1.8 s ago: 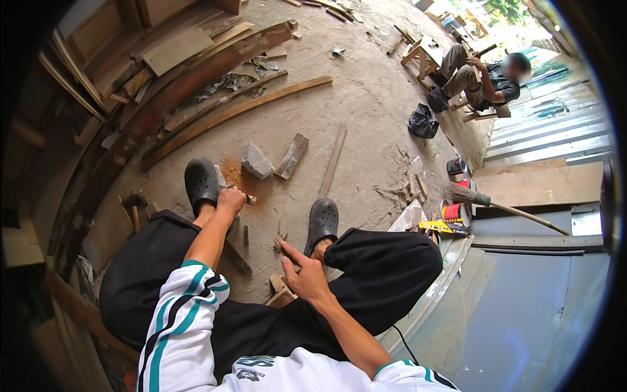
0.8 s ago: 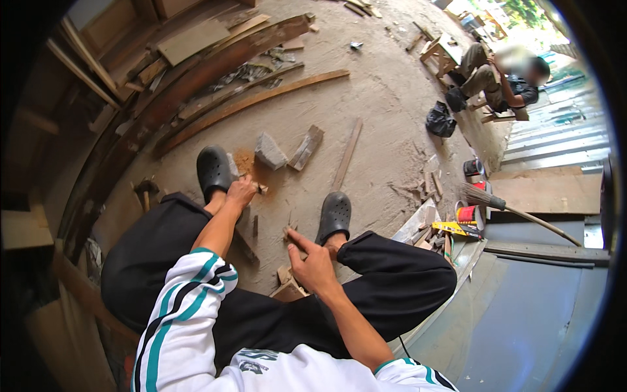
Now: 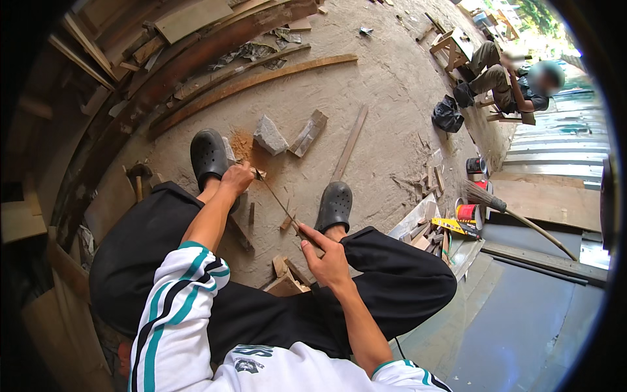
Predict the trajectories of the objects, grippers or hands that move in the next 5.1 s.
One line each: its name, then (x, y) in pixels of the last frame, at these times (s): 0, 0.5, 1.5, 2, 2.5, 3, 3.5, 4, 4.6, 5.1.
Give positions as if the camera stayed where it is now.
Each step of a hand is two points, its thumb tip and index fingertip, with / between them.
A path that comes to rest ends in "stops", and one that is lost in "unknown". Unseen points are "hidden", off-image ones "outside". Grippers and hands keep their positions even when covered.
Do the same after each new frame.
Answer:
hand saw with wooden handle: (288, 214) (281, 217) (281, 218) (277, 215) (274, 203) (268, 207) (275, 216) (276, 215) (276, 208) (277, 209)
right hand: (303, 243)/(302, 226) (296, 249)/(294, 233) (296, 252)/(294, 237) (291, 244)/(290, 227) (288, 232)/(287, 215) (282, 232)/(282, 216) (291, 247)/(290, 229) (287, 244)/(287, 226) (288, 234)/(288, 217) (288, 237)/(289, 221)

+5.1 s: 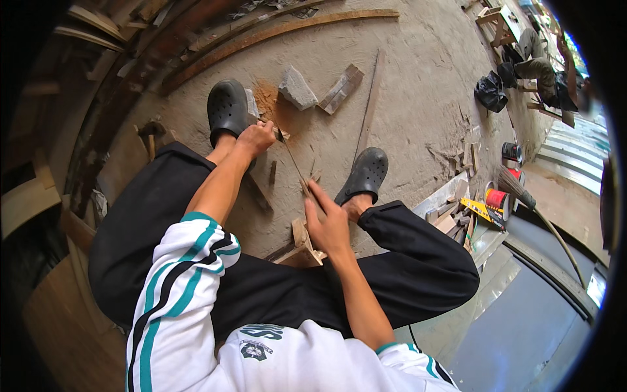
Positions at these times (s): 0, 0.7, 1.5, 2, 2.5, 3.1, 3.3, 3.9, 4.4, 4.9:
hand saw with wooden handle: (300, 174) (300, 180) (299, 173) (304, 191) (300, 182) (299, 180) (301, 178) (302, 178) (309, 201) (300, 171)
right hand: (310, 208)/(314, 189) (314, 216)/(317, 195) (312, 211)/(314, 192) (314, 224)/(316, 203) (312, 217)/(315, 197) (312, 217)/(315, 198) (309, 210)/(312, 192) (312, 208)/(315, 189) (320, 233)/(321, 212) (309, 209)/(313, 191)

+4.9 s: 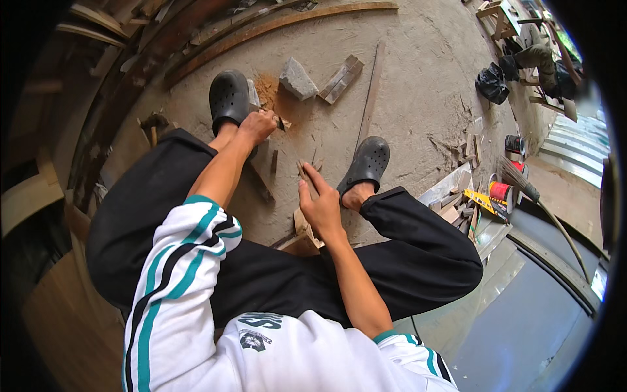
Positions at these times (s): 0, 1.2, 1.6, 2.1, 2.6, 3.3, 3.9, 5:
hand saw with wooden handle: (296, 157) (293, 158) (299, 185) (298, 171) (294, 176) (374, 180) (329, 188) (295, 168)
left hand: (266, 127)/(265, 127) (267, 128)/(264, 127) (264, 129)/(262, 128) (267, 128)/(265, 128) (264, 125)/(262, 125) (289, 180)/(295, 162) (258, 126)/(256, 106) (265, 122)/(263, 123)
right hand: (306, 195)/(309, 176) (306, 195)/(308, 177) (310, 215)/(312, 196) (309, 206)/(311, 187) (302, 212)/(307, 191) (385, 226)/(392, 206) (336, 230)/(346, 204) (307, 200)/(308, 182)

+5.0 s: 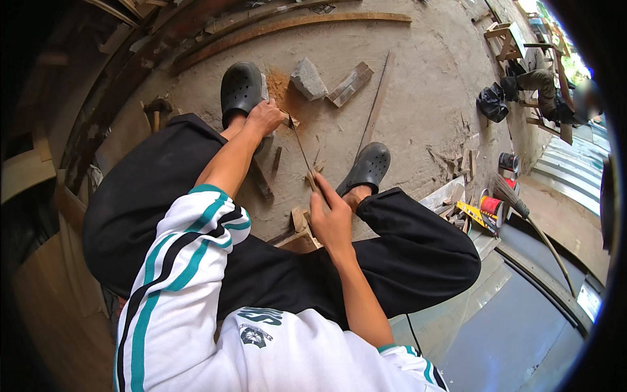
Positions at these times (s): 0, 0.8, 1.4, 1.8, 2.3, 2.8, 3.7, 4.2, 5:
hand saw with wooden handle: (307, 165) (305, 157) (312, 175) (311, 168) (310, 178) (322, 186) (309, 159) (313, 184) (309, 165)
right hand: (317, 197)/(318, 179) (313, 183)/(318, 166) (327, 219)/(330, 199) (327, 204)/(330, 185) (321, 217)/(325, 197) (336, 227)/(339, 205) (319, 192)/(322, 175) (325, 219)/(326, 199) (316, 197)/(319, 180)

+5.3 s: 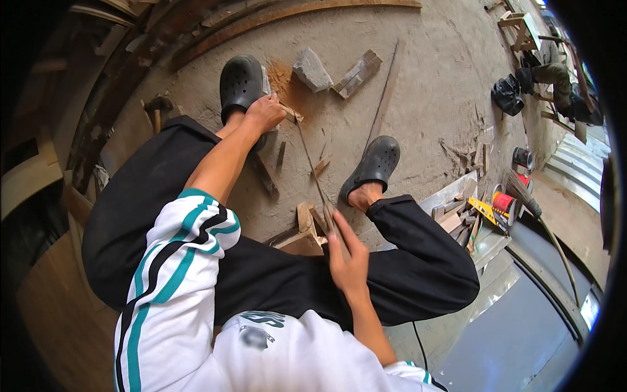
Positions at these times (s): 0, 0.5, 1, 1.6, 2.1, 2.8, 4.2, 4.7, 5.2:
hand saw with wooden handle: (320, 193) (308, 152) (316, 156) (315, 166) (315, 150) (321, 184) (317, 160) (323, 186) (318, 172)
right hand: (331, 230)/(334, 209) (313, 185)/(319, 164) (325, 191)/(328, 172) (319, 202)/(326, 177) (320, 182)/(326, 159) (329, 223)/(334, 199) (327, 191)/(330, 171) (328, 220)/(334, 197) (327, 210)/(330, 189)

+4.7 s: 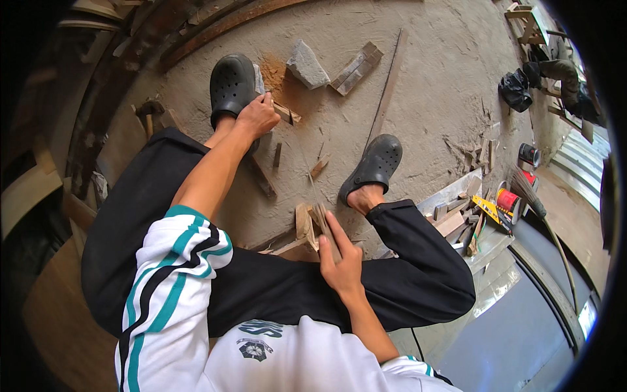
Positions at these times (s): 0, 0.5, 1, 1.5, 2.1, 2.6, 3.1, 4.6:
hand saw with wooden handle: (316, 195) (311, 180) (312, 167) (319, 194) (314, 160) (316, 187) (313, 187) (327, 207)
right hand: (322, 232)/(328, 207) (321, 220)/(325, 197) (321, 202)/(324, 181) (328, 232)/(332, 209) (321, 191)/(326, 172) (326, 224)/(329, 203) (322, 228)/(326, 206) (335, 243)/(340, 220)

